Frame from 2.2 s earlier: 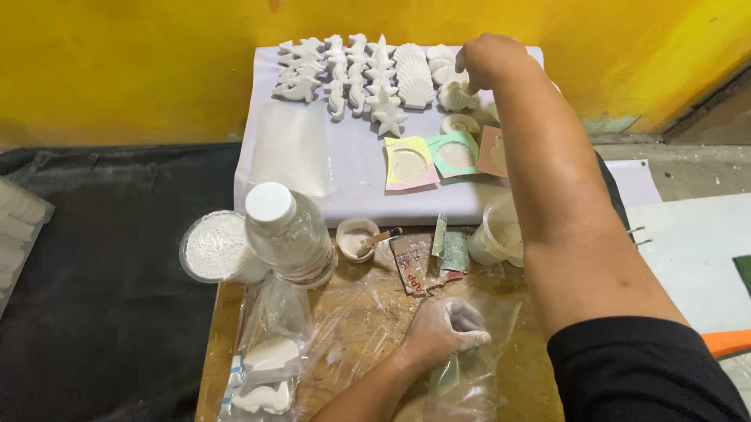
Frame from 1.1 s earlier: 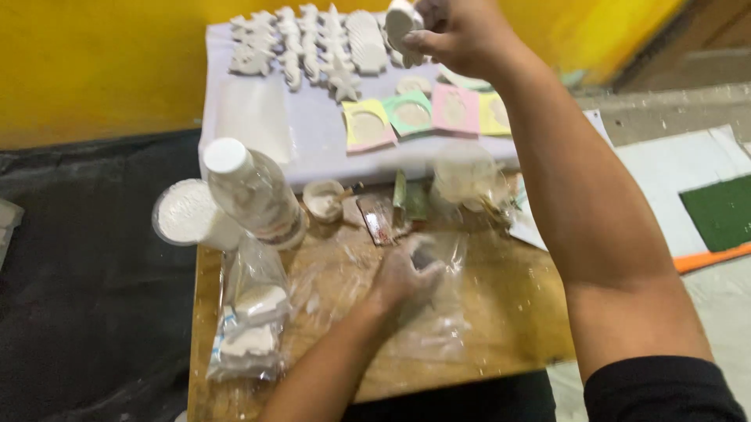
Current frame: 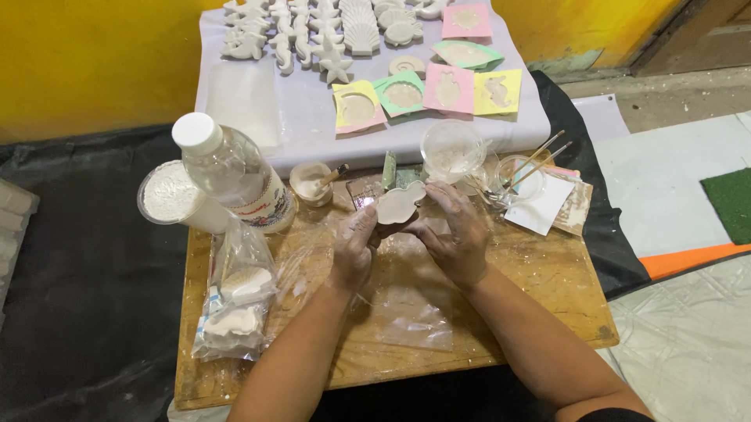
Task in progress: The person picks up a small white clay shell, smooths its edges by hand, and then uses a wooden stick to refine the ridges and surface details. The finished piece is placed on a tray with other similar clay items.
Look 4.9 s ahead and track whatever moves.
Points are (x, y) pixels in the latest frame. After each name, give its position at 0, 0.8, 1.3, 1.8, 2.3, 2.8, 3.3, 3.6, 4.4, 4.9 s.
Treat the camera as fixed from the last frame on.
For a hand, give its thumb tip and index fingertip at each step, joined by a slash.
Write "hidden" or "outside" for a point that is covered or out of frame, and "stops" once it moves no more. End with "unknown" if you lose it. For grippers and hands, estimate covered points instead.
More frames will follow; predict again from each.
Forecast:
white plaster turtle figure: (399, 204) (399, 204) (410, 207) (407, 213) (391, 218) (397, 217) (396, 219) (399, 215) (433, 197) (436, 197)
left hand: (373, 204)/(390, 193) (373, 207)/(388, 193) (385, 212)/(394, 188) (386, 213)/(391, 191) (383, 210)/(384, 188) (390, 214)/(387, 202) (383, 206)/(394, 202) (401, 217)/(390, 194) (408, 228)/(392, 228) (413, 232)/(402, 216)
right hand: (406, 223)/(429, 192) (406, 222)/(430, 184) (413, 216)/(429, 191) (427, 209)/(427, 202) (401, 227)/(406, 211) (397, 233)/(403, 224) (399, 231)/(403, 231) (403, 229)/(404, 227) (442, 207)/(438, 205) (448, 209)/(441, 205)

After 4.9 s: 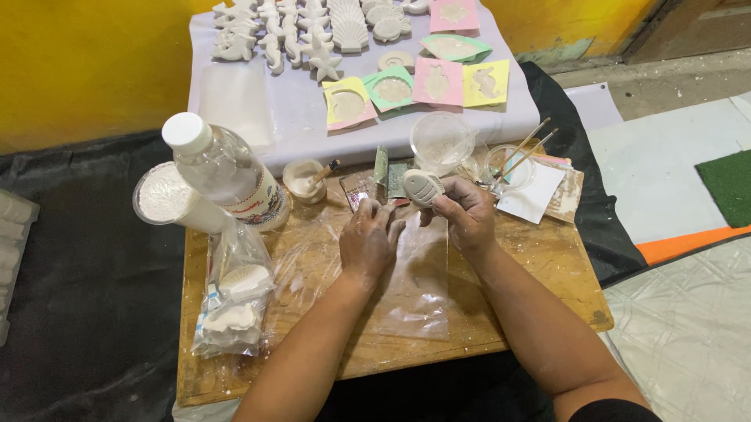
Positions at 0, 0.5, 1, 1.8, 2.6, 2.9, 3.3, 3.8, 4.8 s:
white plaster turtle figure: (422, 188) (428, 188) (437, 194) (439, 203) (419, 223) (410, 238) (419, 230) (411, 229) (412, 232)
clear plastic bag: (414, 278) (410, 270) (402, 266) (393, 260) (381, 267) (377, 273) (387, 276) (389, 277) (408, 271)
left hand: (403, 225)/(392, 209) (399, 216)/(390, 203) (403, 226)/(383, 185) (398, 224)/(380, 186) (390, 216)/(376, 187) (392, 218)/(380, 189) (421, 261)/(423, 236) (417, 243)/(411, 242) (416, 253)/(417, 233)
right hand: (434, 199)/(427, 195) (438, 198)/(431, 191) (443, 193)/(445, 189) (438, 207)/(438, 192) (411, 229)/(418, 219) (409, 237)/(410, 233) (413, 218)/(418, 219) (419, 233)/(410, 196) (431, 201)/(435, 205)

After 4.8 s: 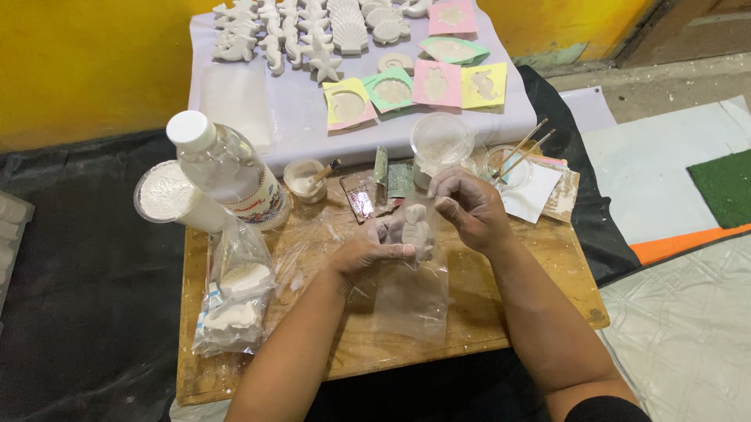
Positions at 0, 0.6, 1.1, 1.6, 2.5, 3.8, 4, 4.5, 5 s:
white plaster turtle figure: (417, 231) (401, 222) (405, 233) (407, 237) (381, 216) (374, 209) (370, 210) (392, 236) (362, 206)
clear plastic bag: (413, 270) (402, 244) (416, 202) (418, 209) (391, 203) (391, 175) (392, 172) (395, 191) (332, 168)
left hand: (421, 251)/(421, 232) (408, 250)/(411, 235) (411, 256)/(417, 238) (422, 265)/(425, 243) (410, 240)/(399, 213) (398, 221)/(395, 214) (392, 227)/(391, 199) (379, 236)/(414, 236) (362, 204)/(367, 189)
right hand: (436, 200)/(439, 204) (387, 183)/(399, 186) (422, 156)/(432, 156) (416, 162)/(427, 165) (404, 209)/(401, 203) (395, 154)/(407, 155) (398, 167)/(413, 161) (413, 194)/(419, 189) (378, 210)/(398, 181)

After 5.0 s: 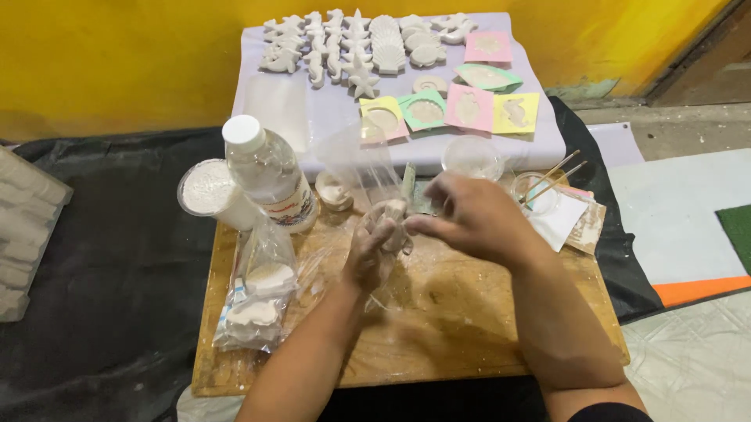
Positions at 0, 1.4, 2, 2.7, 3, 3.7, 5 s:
white plaster turtle figure: (391, 220) (425, 244) (429, 261) (436, 250) (437, 255) (431, 234) (433, 234)
clear plastic bag: (366, 182) (427, 215) (447, 248) (461, 224) (461, 231) (439, 219) (445, 212)
left hand: (393, 219)/(397, 204) (451, 263)/(442, 253) (447, 292)/(432, 278) (459, 280)/(444, 269) (456, 277)/(447, 268) (433, 231)/(436, 229) (448, 244)/(442, 230)
right hand: (410, 226)/(431, 200) (433, 203)/(436, 149) (465, 190)/(465, 200) (450, 184)/(458, 194) (451, 176)/(463, 190) (541, 201)/(538, 183) (520, 223)/(521, 207)

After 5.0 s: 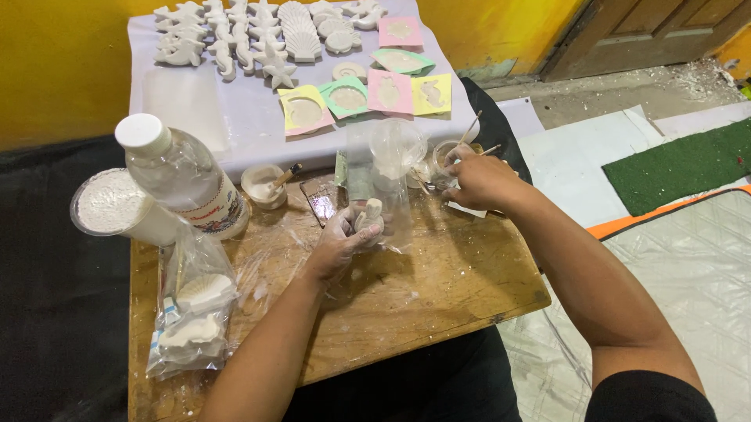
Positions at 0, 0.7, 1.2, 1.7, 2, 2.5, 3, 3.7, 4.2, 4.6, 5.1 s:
right hand: (447, 195)/(447, 180) (446, 199)/(446, 181) (447, 198)/(449, 180) (456, 193)/(450, 158) (454, 193)/(445, 169) (454, 190)/(445, 176) (456, 196)/(441, 177) (455, 191)/(458, 186) (455, 197)/(452, 185) (464, 191)/(460, 181) (481, 166)/(476, 162)

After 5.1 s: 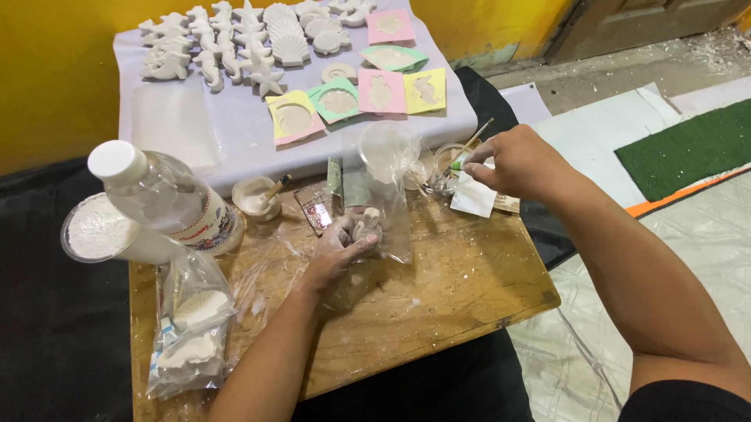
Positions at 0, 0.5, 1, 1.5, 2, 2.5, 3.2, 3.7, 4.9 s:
white plaster turtle figure: (367, 224) (375, 235) (380, 242) (375, 242) (366, 242) (361, 239) (351, 232) (359, 238) (358, 237)
clear plastic bag: (378, 206) (390, 215) (401, 225) (398, 232) (386, 230) (374, 229) (363, 225) (372, 232) (369, 231)
small green and white paint tube: (459, 164) (451, 134) (434, 181) (420, 222) (393, 205) (383, 235) hidden hidden (383, 232)
left hand: (378, 236)/(376, 220) (384, 248)/(382, 225) (386, 259)/(386, 238) (388, 257)/(385, 235) (382, 253)/(380, 230) (383, 245)/(378, 236) (386, 242)/(377, 224) (384, 252)/(377, 236) (380, 245)/(378, 227)
right hand: (474, 166)/(469, 161) (466, 135)/(470, 106) (431, 186)/(406, 166) (430, 204)/(395, 180) (419, 194)/(412, 188) (394, 215)/(389, 211) (384, 216)/(388, 210) (384, 211)/(369, 200) (395, 240)/(392, 228)

